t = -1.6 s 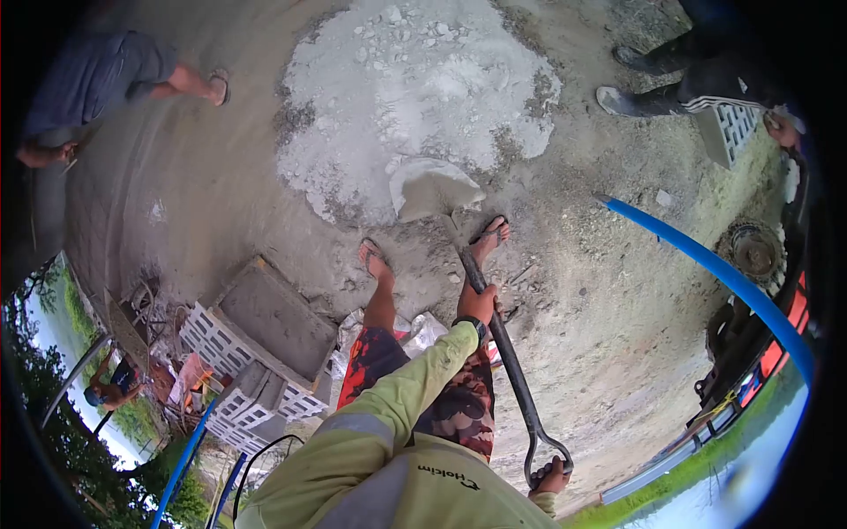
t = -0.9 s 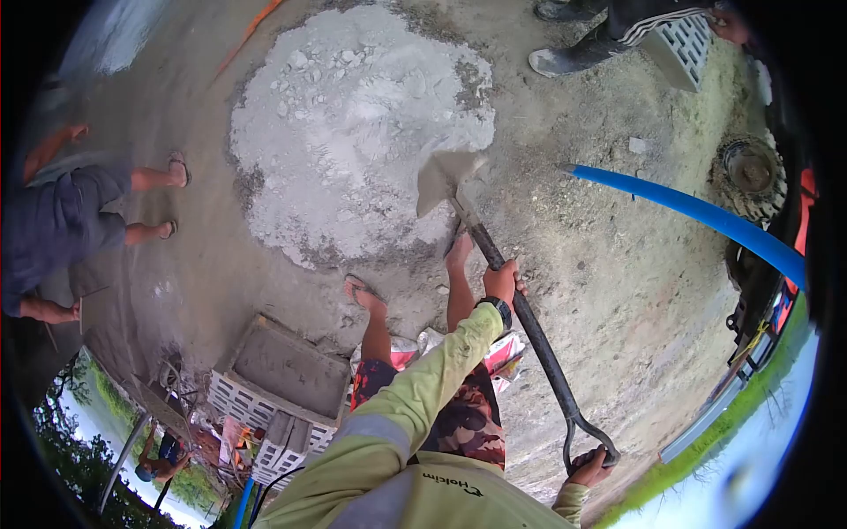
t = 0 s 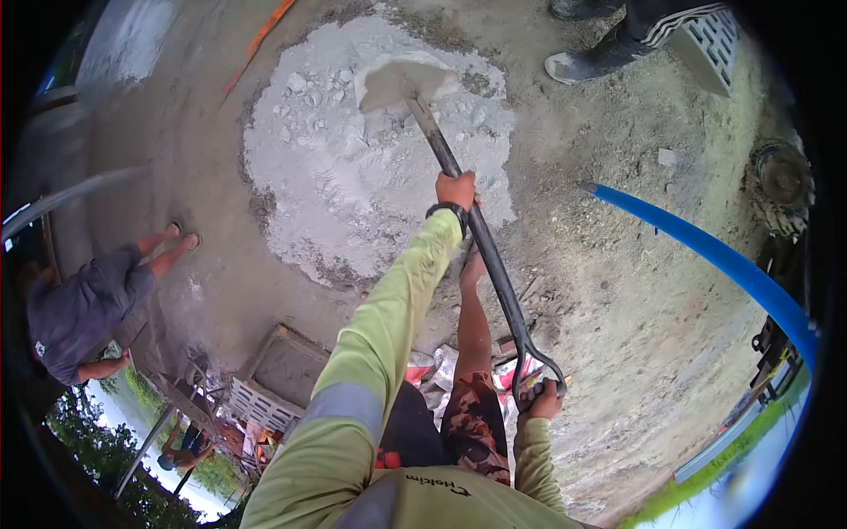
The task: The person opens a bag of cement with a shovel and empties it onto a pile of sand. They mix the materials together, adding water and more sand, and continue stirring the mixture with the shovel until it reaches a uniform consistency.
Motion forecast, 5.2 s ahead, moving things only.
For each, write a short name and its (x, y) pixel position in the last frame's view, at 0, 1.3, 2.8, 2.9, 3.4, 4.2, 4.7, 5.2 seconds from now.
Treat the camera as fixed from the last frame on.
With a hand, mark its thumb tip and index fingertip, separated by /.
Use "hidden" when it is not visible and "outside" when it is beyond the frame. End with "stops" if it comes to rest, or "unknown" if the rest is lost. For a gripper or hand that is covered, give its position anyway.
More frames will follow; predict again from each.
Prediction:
shovel with black D-handle: (474, 218) (286, 290) (535, 528) (525, 513) (550, 469) (508, 450) (474, 455) (467, 446)
left hand: (471, 174)/(464, 178) (279, 247)/(275, 250) (301, 448)/(293, 438) (317, 457)/(315, 449) (352, 453)/(355, 445) (327, 445)/(329, 439) (334, 448)/(336, 442) (336, 449)/(337, 442)
right hand: (549, 380)/(550, 385) (345, 366)/(354, 365) outside (609, 520)/(637, 517) (689, 487)/(723, 471) (667, 498)/(697, 487) outside outside/(655, 526)

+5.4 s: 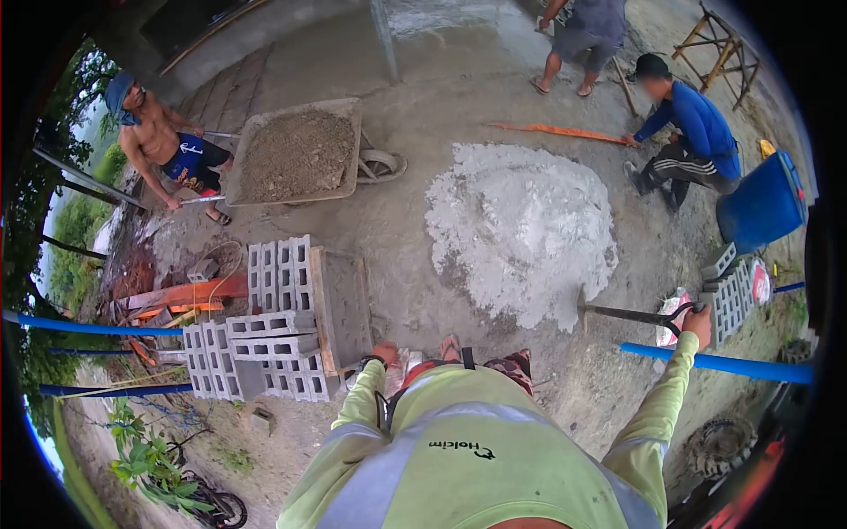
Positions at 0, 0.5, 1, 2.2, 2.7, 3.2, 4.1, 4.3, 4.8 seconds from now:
shovel with black D-handle: (626, 315) (628, 317) (628, 298) (619, 264) (656, 284) (638, 297) (647, 296) (640, 303) (610, 297)
small brown scrap of debris: hidden hidden hidden (526, 183) (538, 227) (397, 368) hidden hidden hidden
left hand: (397, 348)/(399, 347) (397, 350)/(400, 350) (391, 268)/(386, 271) (521, 183)/(516, 180) (536, 229)/(528, 226) (403, 376)/(393, 378) (411, 346)/(405, 352) (408, 335)/(404, 339) (373, 311)/(372, 318)
right hand: (695, 308)/(704, 307) (695, 311)/(704, 310) (681, 297)/(692, 287) (675, 280)/(684, 278) (688, 292)/(697, 286) (684, 273)/(693, 264) (676, 272)/(683, 267) (665, 294)/(673, 288) (629, 297)/(639, 296)

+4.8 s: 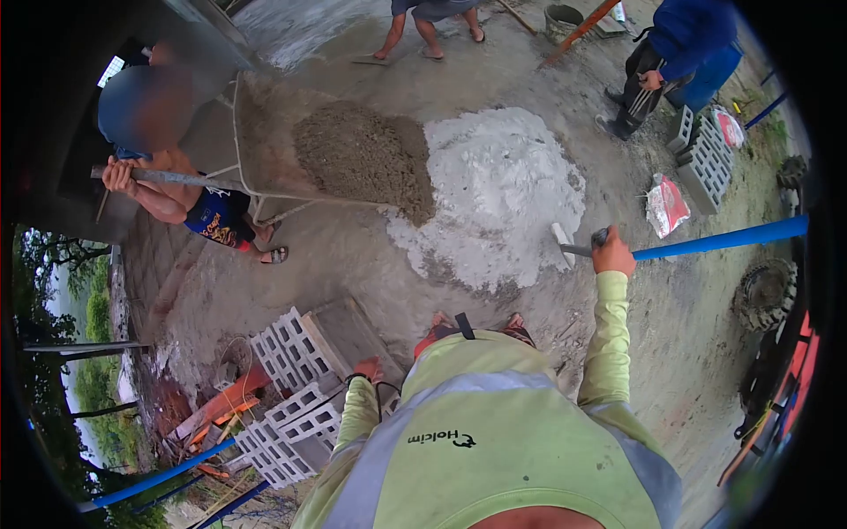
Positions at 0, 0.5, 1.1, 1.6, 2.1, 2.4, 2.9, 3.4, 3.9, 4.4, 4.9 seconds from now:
shovel with black D-handle: (581, 251) (569, 255) (598, 235) (610, 230) (608, 227) (561, 218) (416, 225) (458, 284) (463, 291) (425, 286) (450, 268)
left hand: (377, 355)/(380, 361) (360, 329)/(364, 331) (390, 326)/(392, 330) (401, 324)/(402, 326) (389, 335)/(390, 337) (381, 293)/(381, 295) (389, 253)/(392, 263) (432, 269)/(433, 278) (441, 269)/(443, 274) (418, 255)/(417, 257) (450, 241)/(449, 242)
right hand: (600, 242)/(609, 236) (590, 254)/(601, 247) (615, 231)/(626, 227) (624, 226)/(635, 222) (631, 226)/(644, 227) (618, 233)/(631, 233) (472, 241)/(496, 249) (508, 280)/(520, 287) (540, 356)/(541, 358) (472, 365)/(475, 365) (477, 362)/(479, 363)

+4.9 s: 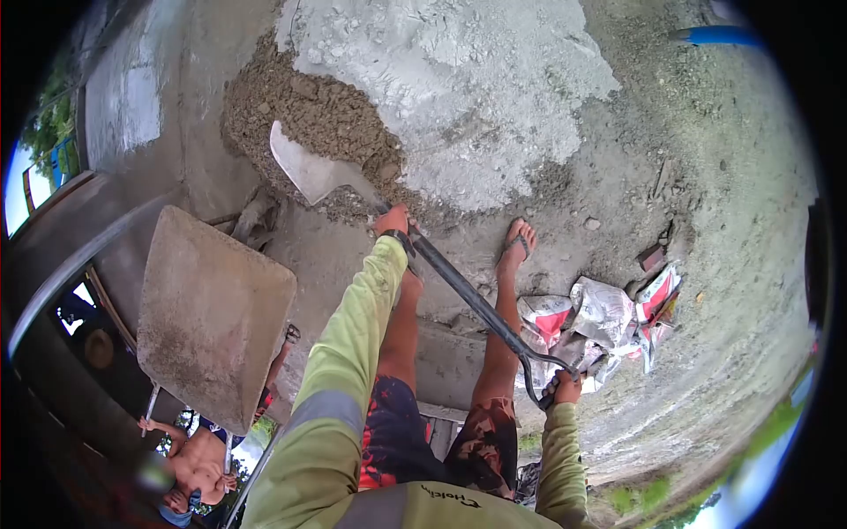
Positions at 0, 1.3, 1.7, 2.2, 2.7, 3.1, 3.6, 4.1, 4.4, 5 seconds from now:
shovel with black D-handle: (434, 258) (350, 267) (351, 270) (356, 273) (356, 264) (378, 272) (360, 265) (347, 254) (344, 207) (303, 265)
thin twig: hidden hidden hidden hidden (360, 75) (681, 199) hidden hidden hidden hidden
left hand: (403, 205)/(402, 209) (323, 217)/(322, 225) (357, 93)/(344, 79) (342, 126)/(345, 113) (345, 78)/(345, 75) (743, 298)/(763, 231) (322, 218)/(325, 229) (315, 184)/(315, 189) (323, 135)/(322, 140) (285, 221)/(284, 227)
right hand: (560, 372)/(563, 371) (476, 363)/(483, 365) (467, 359)/(477, 363) (473, 365)/(480, 364) (480, 354)/(487, 352) (475, 337)/(486, 331) (482, 345)/(491, 342) (463, 369)/(472, 368) (464, 368)/(464, 370) (435, 359)/(444, 362)

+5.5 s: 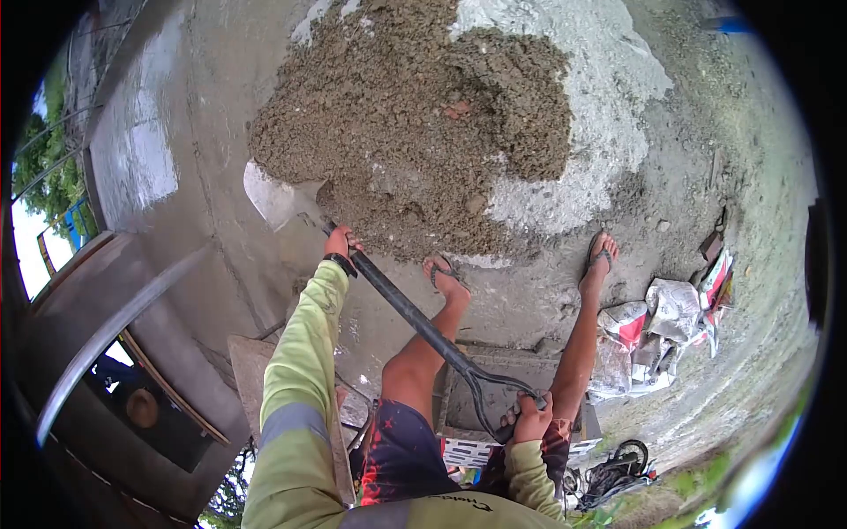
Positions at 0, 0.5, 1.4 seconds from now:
shovel with black D-handle: (390, 294) (508, 254) (596, 314)
left hand: (348, 227)/(345, 232) (466, 141)/(457, 150) (486, 223)/(460, 228)
right hand: (524, 395)/(534, 396) (594, 414)/(594, 414) (721, 417)/(712, 424)

